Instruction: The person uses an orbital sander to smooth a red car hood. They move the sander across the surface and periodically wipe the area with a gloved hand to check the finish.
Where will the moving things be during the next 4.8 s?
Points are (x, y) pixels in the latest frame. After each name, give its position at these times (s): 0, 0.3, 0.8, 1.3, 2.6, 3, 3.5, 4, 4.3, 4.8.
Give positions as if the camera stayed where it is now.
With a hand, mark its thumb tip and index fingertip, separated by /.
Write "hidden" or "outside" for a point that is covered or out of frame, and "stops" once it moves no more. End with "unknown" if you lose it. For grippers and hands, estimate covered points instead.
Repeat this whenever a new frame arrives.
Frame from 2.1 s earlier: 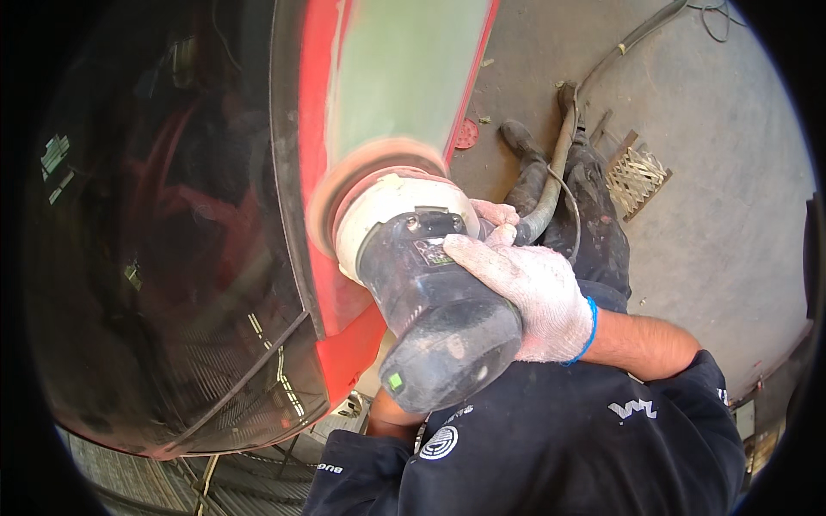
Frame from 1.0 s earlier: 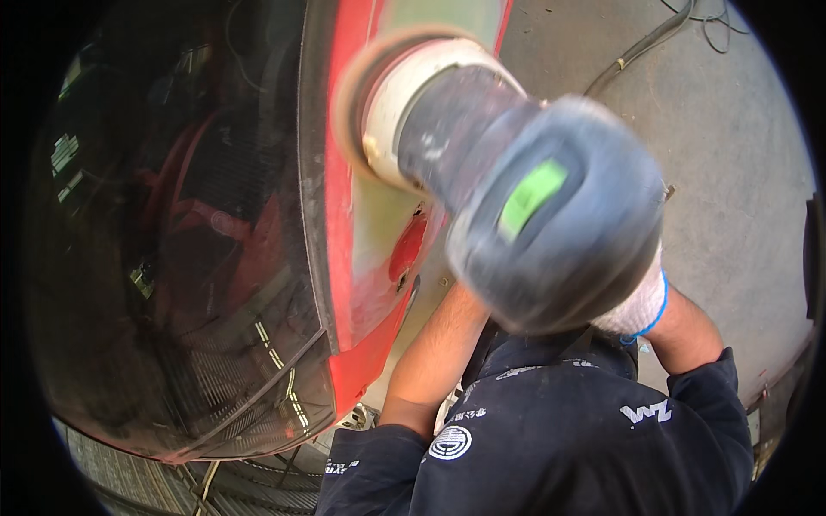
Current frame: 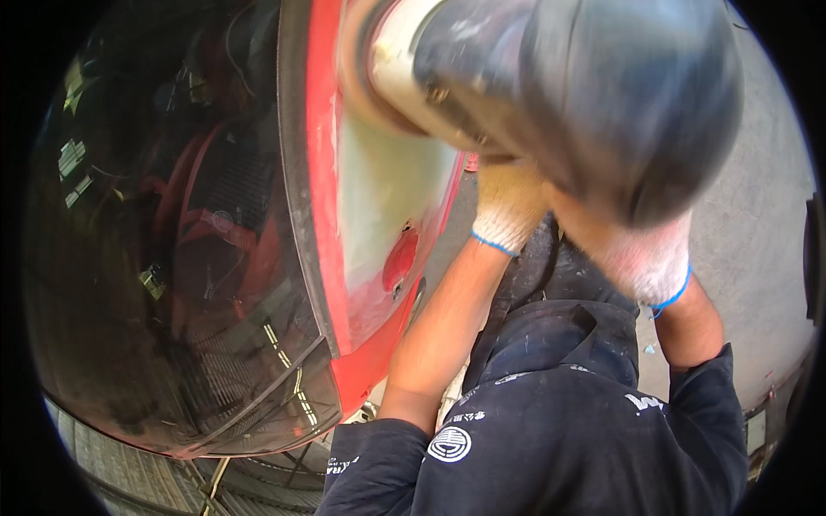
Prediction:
grey orbital sander with hose: (542, 84) (449, 220) (488, 165) (447, 217) (543, 4) (543, 15) (483, 181) (524, 123) (473, 226) (441, 279)
left hand: (545, 147)/(532, 118) (513, 235)/(501, 214) (536, 178)/(527, 157) (520, 206)/(513, 189) (557, 108)/(559, 97) (566, 104)/(565, 96) (537, 203)/(537, 194) (538, 178)/(539, 163) (533, 228)/(533, 214) (505, 271)/(505, 257)
right hand: (523, 250)/(543, 99) (479, 290)/(481, 163) (498, 293)/(499, 153) (480, 280)/(483, 156) (552, 97)/(562, 54) (561, 114)/(569, 69) (484, 281)/(505, 137) (516, 242)/(516, 175) (499, 300)/(498, 202) (468, 333)/(458, 248)

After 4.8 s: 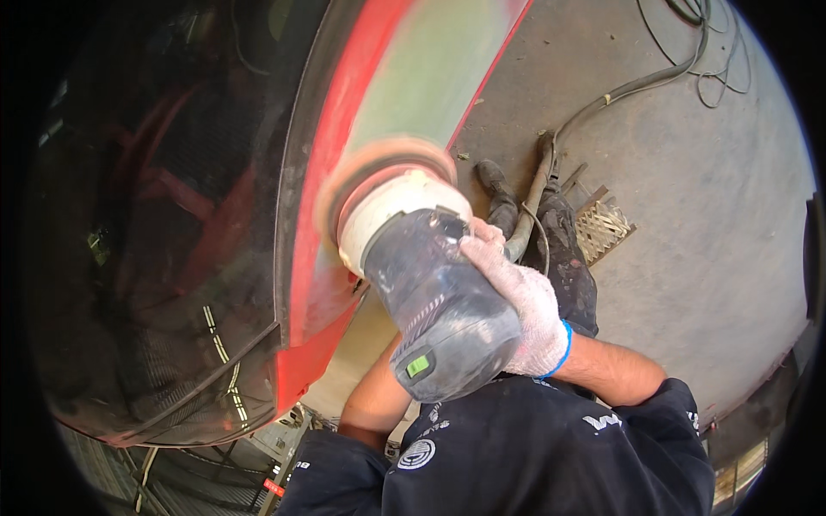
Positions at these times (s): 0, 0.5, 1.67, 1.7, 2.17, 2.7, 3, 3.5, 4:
grey orbital sander with hose: (423, 273) (457, 219) (435, 156) (450, 131) (375, 279) (483, 11) (453, 115) (378, 281) (344, 159)
left hand: (487, 276)/(488, 260) (511, 248)/(510, 233) (498, 181)/(491, 163) (504, 167)/(497, 150) (449, 237)/(442, 221) (522, 61)/(509, 51) (491, 158)/(479, 136) (427, 254)/(400, 215) (435, 247)/(425, 212)
right hand: (457, 336)/(467, 234) (472, 315)/(486, 215) (455, 251)/(490, 154) (462, 233)/(500, 139) (415, 304)/(411, 241) (568, 73)/(549, 45) (493, 200)/(522, 106) (433, 304)/(441, 236) (421, 245)/(463, 123)

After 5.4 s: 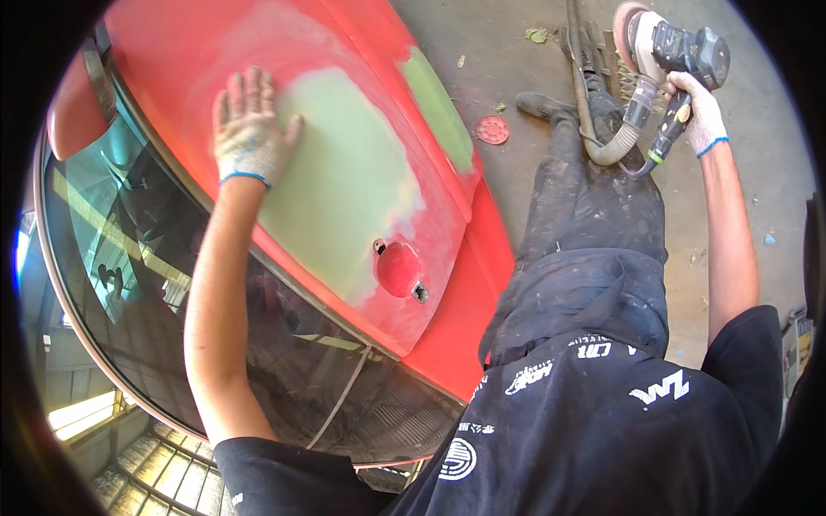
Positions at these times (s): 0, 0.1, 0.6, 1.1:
grey orbital sander with hose: (674, 54) (672, 58) (491, 58) (422, 147)
left hand: (290, 114)/(263, 70) (346, 172)/(326, 124) (278, 129)/(238, 88) (363, 316)/(348, 271)
right hand: (671, 73)/(668, 77) (671, 83)/(667, 87) (529, 95)/(516, 67) (469, 183)/(442, 130)

